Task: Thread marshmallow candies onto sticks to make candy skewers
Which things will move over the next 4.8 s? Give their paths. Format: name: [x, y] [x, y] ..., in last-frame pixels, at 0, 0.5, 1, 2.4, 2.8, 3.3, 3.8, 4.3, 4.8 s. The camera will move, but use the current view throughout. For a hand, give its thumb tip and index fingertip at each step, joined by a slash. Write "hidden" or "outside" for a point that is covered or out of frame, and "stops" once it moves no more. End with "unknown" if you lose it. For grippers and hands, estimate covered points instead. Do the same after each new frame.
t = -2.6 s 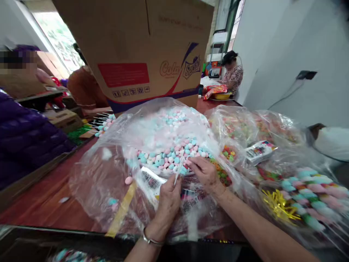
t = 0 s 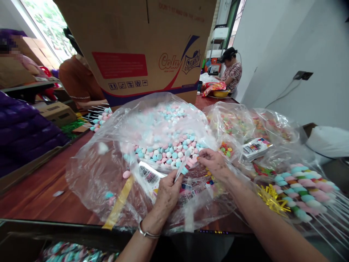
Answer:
bunch of white sticks: [180, 169] [182, 167] [182, 167] [169, 164] [166, 164] [167, 163] [175, 166] [178, 167] [178, 165]
pink and blue candy skewer: [187, 167] [187, 166] [188, 167] [179, 158] [175, 157] [176, 158] [183, 161] stops
orange gummy ring: [197, 157] [194, 156] [195, 157] [181, 152] [176, 152] [178, 152] [185, 156] [189, 157] [188, 157]
left hand: [182, 175]/[184, 182] [182, 176]/[185, 180] [182, 174]/[184, 182] [175, 169]/[175, 181] [173, 168]/[173, 181] [173, 168]/[173, 181] [177, 171]/[177, 182] [180, 173]/[181, 182] [179, 173]/[181, 180]
right hand: [199, 158]/[198, 158] [197, 157]/[195, 155] [197, 157]/[195, 158] [196, 158]/[194, 158] [197, 156]/[194, 154] [189, 163]/[186, 162] [192, 151]/[194, 151] [194, 148]/[196, 148] [191, 151]/[190, 151]

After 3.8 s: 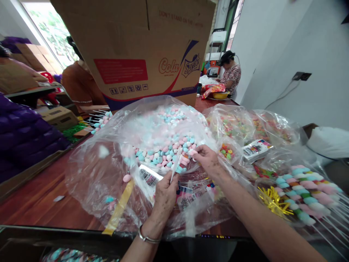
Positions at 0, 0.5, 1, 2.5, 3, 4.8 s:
pink and blue candy skewer: [183, 164] [185, 166] [186, 165] [188, 165] [186, 162] [315, 169]
left hand: [178, 175]/[178, 186] [180, 176]/[182, 185] [180, 176]/[182, 183] [181, 176]/[179, 187] [181, 174]/[182, 187] [186, 170]/[187, 174]
right hand: [192, 154]/[194, 154] [194, 151]/[196, 151] [191, 154]/[190, 154] [196, 157]/[188, 155] [187, 162]/[185, 153] [325, 161]/[316, 159]

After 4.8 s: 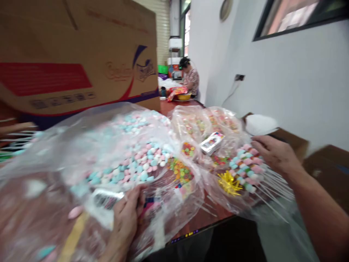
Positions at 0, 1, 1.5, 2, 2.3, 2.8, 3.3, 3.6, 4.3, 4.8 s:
bunch of white sticks: [130, 195] [119, 201] [128, 193] [152, 187] [128, 201] [115, 220] [156, 213] [154, 209] [145, 202] [124, 201]
pastel candy skewer with green gummies: hidden hidden hidden hidden hidden hidden hidden hidden [154, 192] [134, 194]
left hand: [143, 185]/[148, 188] [130, 190]/[134, 199] [135, 181]/[135, 184] [165, 191]/[165, 194] [139, 191]/[144, 197] [123, 200]/[124, 204] [165, 199]/[166, 208] [169, 209]/[169, 212] [154, 209]/[157, 221] [136, 201]/[141, 204]
right hand: [251, 144]/[247, 143] [158, 179]/[153, 179] [152, 215]/[145, 205] [165, 202]/[162, 191] [172, 201]/[167, 189] [169, 201]/[164, 186] [173, 247]/[166, 217] [172, 221]/[168, 200] [153, 192]/[154, 199] [163, 169]/[161, 169]

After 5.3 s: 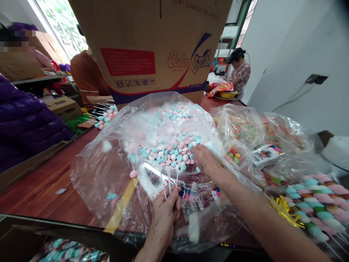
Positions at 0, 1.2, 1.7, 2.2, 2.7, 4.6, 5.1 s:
bunch of white sticks: [169, 182] [174, 182] [175, 182] [176, 182] [182, 180] hidden [181, 184]
pastel candy skewer with green gummies: [177, 179] [182, 180] [184, 179] [184, 179] [189, 181] hidden [188, 183]
white marshmallow: hidden hidden hidden hidden [201, 158] [191, 172] [187, 186]
left hand: [180, 186]/[180, 190] [184, 188]/[184, 194] [185, 188]/[184, 191] [185, 189]/[185, 192] [189, 191]/[188, 202] unknown
right hand: [196, 157]/[190, 155] [209, 176]/[203, 174] [202, 162]/[198, 161] [201, 166]/[197, 166] [201, 160]/[203, 158] [193, 174]/[188, 168] [224, 172]/[217, 171]

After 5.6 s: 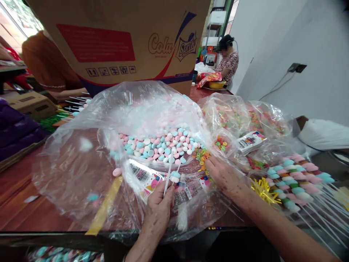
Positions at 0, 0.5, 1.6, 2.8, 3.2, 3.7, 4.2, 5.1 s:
bunch of white sticks: [167, 179] [170, 178] [177, 175] [169, 176] [161, 175] [161, 175] [161, 176] [171, 173]
green gummy ring: hidden [207, 159] [191, 159] [179, 170] [171, 169] [171, 168] [171, 168] [178, 171]
left hand: [175, 186]/[175, 186] [175, 187]/[175, 196] [178, 189]/[179, 197] [174, 186]/[176, 191] [170, 184]/[170, 186] [170, 184]/[170, 185] [170, 184]/[170, 186] [175, 185]/[175, 196]
right hand: [214, 168]/[207, 170] [209, 165]/[206, 169] [193, 164]/[191, 162] [188, 160]/[183, 157] [189, 161]/[181, 160] [178, 164]/[175, 161] [179, 163]/[175, 160] [184, 154]/[187, 151]

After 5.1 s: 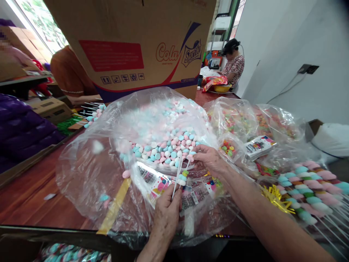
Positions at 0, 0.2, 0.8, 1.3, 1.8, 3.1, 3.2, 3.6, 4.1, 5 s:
bunch of white sticks: [178, 176] [178, 176] [176, 178] [175, 179] [173, 179] [173, 178] [173, 178] [173, 179] [185, 178] [185, 179]
pastel candy skewer with green gummies: [183, 178] [183, 179] [182, 179] [181, 178] [180, 179] [181, 175] [181, 175] [181, 175] [190, 179] [190, 180]
white marshmallow: [182, 183] [181, 183] [180, 183] [180, 183] [178, 185] [179, 183] [179, 182] [179, 183] [187, 187] [187, 188]
green gummy ring: [185, 174] [185, 173] [184, 174] [183, 174] [179, 177] [181, 175] [181, 174] [182, 175] [190, 180] [190, 181]
pink and blue marshmallow: [191, 155] [191, 156] [188, 159] [186, 163] [180, 173] [182, 169] [182, 169] [183, 169] [193, 174] [193, 175]
right hand: [191, 157]/[193, 154] [191, 158]/[193, 155] [188, 162]/[187, 159] [191, 165]/[184, 160] [184, 176]/[176, 171] [216, 173]/[208, 173] [216, 172]/[211, 173] [216, 170]/[211, 172] [200, 167]/[198, 162] [202, 169]/[199, 167]

